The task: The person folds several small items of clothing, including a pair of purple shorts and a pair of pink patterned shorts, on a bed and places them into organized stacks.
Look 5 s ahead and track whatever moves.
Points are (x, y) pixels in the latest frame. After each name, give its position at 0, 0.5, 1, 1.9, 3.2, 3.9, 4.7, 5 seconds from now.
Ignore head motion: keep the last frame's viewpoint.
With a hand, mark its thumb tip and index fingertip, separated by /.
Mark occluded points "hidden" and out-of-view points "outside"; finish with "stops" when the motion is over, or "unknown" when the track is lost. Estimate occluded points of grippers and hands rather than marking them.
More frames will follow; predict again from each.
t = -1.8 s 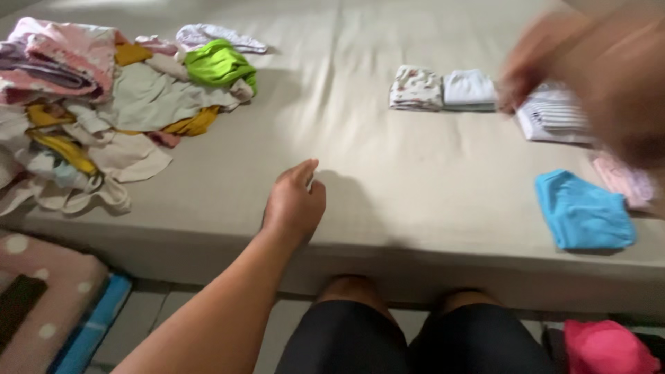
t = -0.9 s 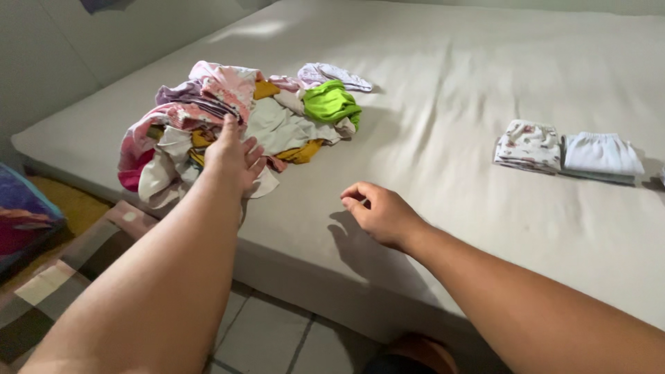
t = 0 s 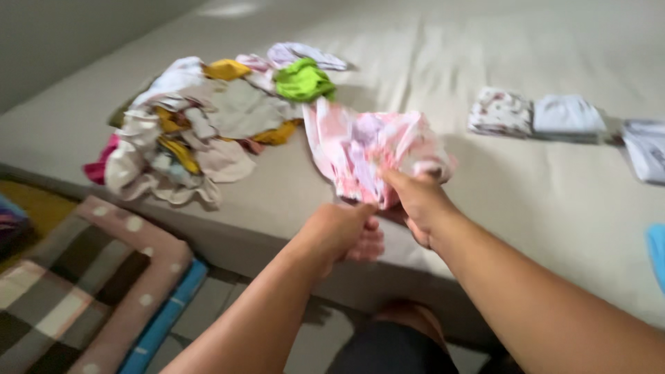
pink patterned shorts: (382, 151) (409, 172) (423, 169) (449, 201) (235, 88) stops
purple drawstring shorts: (366, 151) (395, 171) (376, 113) (537, 206) (486, 204) (493, 202) (489, 208) (527, 233)
left hand: (375, 203)/(375, 227) (389, 185)/(367, 167) (395, 133)/(376, 120) (521, 241)/(508, 163) (425, 188)/(417, 163) (489, 230)/(492, 225) (505, 244)/(493, 234) (502, 198)/(508, 208)
right hand: (380, 167)/(377, 167) (432, 202)/(446, 199) (436, 212)/(424, 222) (554, 197)/(563, 180) outside (552, 228)/(540, 221) (550, 228)/(532, 219) (573, 233)/(658, 185)

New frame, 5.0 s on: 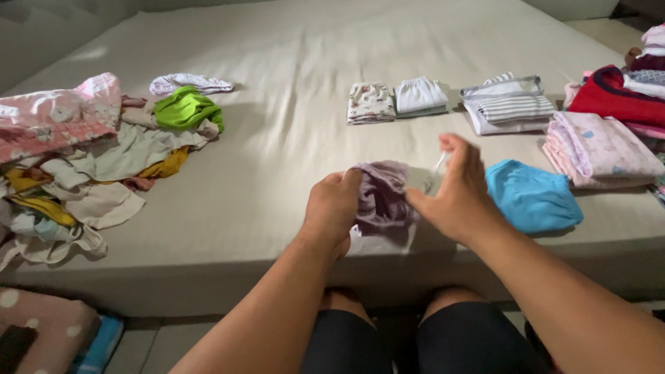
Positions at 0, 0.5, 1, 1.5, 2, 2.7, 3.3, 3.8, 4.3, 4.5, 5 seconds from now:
purple drawstring shorts: (380, 195) (393, 197) (394, 202) (388, 204) (385, 205) (388, 188) (383, 196) (388, 197) (402, 195) (386, 192) (382, 200)
left hand: (357, 172)/(366, 179) (367, 176)/(367, 191) (386, 186)/(394, 199) (371, 167)/(373, 181) (351, 165)/(372, 172) (338, 157)/(369, 161) (382, 167)/(381, 164) (333, 166)/(351, 160) (371, 190)/(383, 200) (342, 154)/(369, 158) (360, 170)/(389, 167)
right hand: (410, 186)/(446, 134) (419, 162)/(399, 166) (438, 144)/(412, 155) (412, 184)/(403, 180) (412, 164)/(382, 181) (428, 161)/(395, 156) (393, 173)/(388, 188) (424, 169)/(414, 177) (445, 158)/(429, 159) (429, 170)/(416, 174) (411, 145)/(373, 175)

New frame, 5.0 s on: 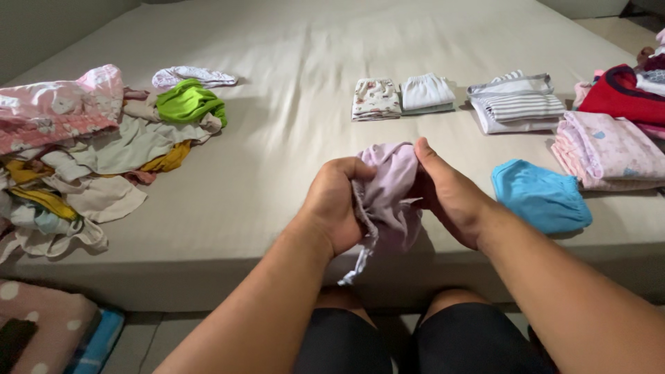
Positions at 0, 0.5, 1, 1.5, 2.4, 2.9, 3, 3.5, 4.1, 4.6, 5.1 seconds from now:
purple drawstring shorts: (390, 195) (389, 179) (394, 207) (405, 189) (404, 192) (401, 179) (398, 178) (384, 189) (372, 189) (373, 204) (365, 185)
left hand: (368, 164)/(398, 162) (330, 138)/(337, 155) (380, 160)/(385, 161) (370, 199)/(371, 190) (346, 176)/(337, 176) (338, 156)/(336, 153) (332, 153)/(336, 147) (384, 154)/(386, 137) (314, 110)/(315, 115) (344, 149)/(335, 167) (321, 148)/(303, 168)
right hand: (421, 140)/(381, 171) (455, 138)/(451, 150) (391, 176)/(406, 164) (460, 162)/(441, 169) (475, 150)/(479, 155) (483, 141)/(477, 128) (484, 141)/(477, 126) (412, 141)/(406, 149) (427, 141)/(420, 152) (412, 155)/(417, 168) (406, 140)/(418, 157)

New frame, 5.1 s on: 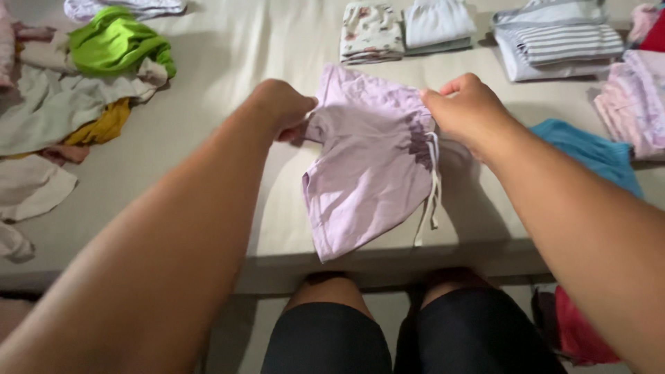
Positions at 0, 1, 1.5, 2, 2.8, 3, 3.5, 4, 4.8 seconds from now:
purple drawstring shorts: (369, 156) (380, 160) (375, 173) (375, 169) (372, 166) (369, 167) (371, 174) (379, 178) (373, 176)
left hand: (312, 106)/(290, 133) (319, 187)/(308, 182) (306, 243)/(292, 208) (309, 192)/(309, 169) (305, 172)/(309, 155) (293, 169)/(288, 157) (322, 209)/(307, 208) (309, 243)/(305, 248) (301, 177)/(288, 185)
right hand: (425, 98)/(438, 120) (454, 176)/(454, 183) (442, 220)/(458, 202) (354, 188)/(352, 156) (340, 209)/(348, 153) (336, 217)/(347, 156) (437, 208)/(455, 203) (466, 205)/(473, 204) (349, 206)/(359, 153)

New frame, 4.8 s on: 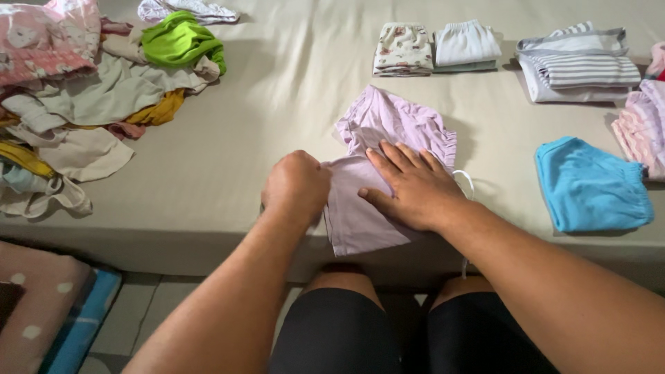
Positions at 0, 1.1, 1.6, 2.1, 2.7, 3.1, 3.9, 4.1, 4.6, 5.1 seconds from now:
left hand: (320, 166)/(308, 174) (384, 74)/(369, 102) (374, 80)/(359, 113) (357, 111)/(337, 115) (375, 87)/(370, 106) (366, 84)/(347, 73) (333, 134)/(325, 135) (396, 130)/(389, 114) (362, 90)/(354, 84) (368, 84)/(358, 82)
right hand: (361, 194)/(373, 150) (434, 111)/(443, 97) (375, 146)/(396, 109) (370, 151)/(394, 110) (371, 155)/(394, 111) (372, 156)/(396, 112) (374, 156)/(401, 111) (376, 162)/(397, 113) (369, 156)/(401, 110) (370, 160)/(404, 109)

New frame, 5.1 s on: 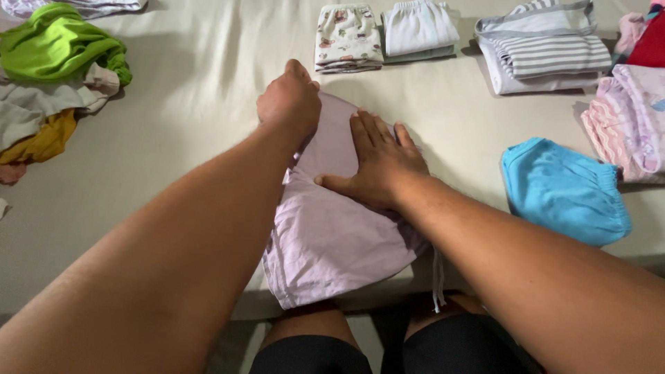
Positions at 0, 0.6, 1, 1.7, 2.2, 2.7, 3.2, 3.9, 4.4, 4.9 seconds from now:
purple drawstring shorts: (338, 197) (344, 199) (340, 194) (344, 209) (344, 210) (346, 215) (344, 214) (343, 147) stops
left hand: (315, 85)/(304, 82) (365, 126)/(362, 103) (289, 130)/(279, 117) (293, 290)/(250, 280) (293, 291)/(250, 281) (285, 301)/(281, 295) (276, 324)/(291, 288) (312, 79)/(306, 96) (319, 94)/(308, 103) (314, 97)/(316, 111)
right hand: (321, 183)/(359, 114) (329, 183)/(351, 117) (333, 169)/(367, 102) (440, 277)/(425, 243) (433, 271)/(425, 252) (440, 274)/(435, 262) (442, 266)/(437, 245) (431, 136)/(429, 149) (418, 135)/(423, 144) (401, 145)/(405, 141)

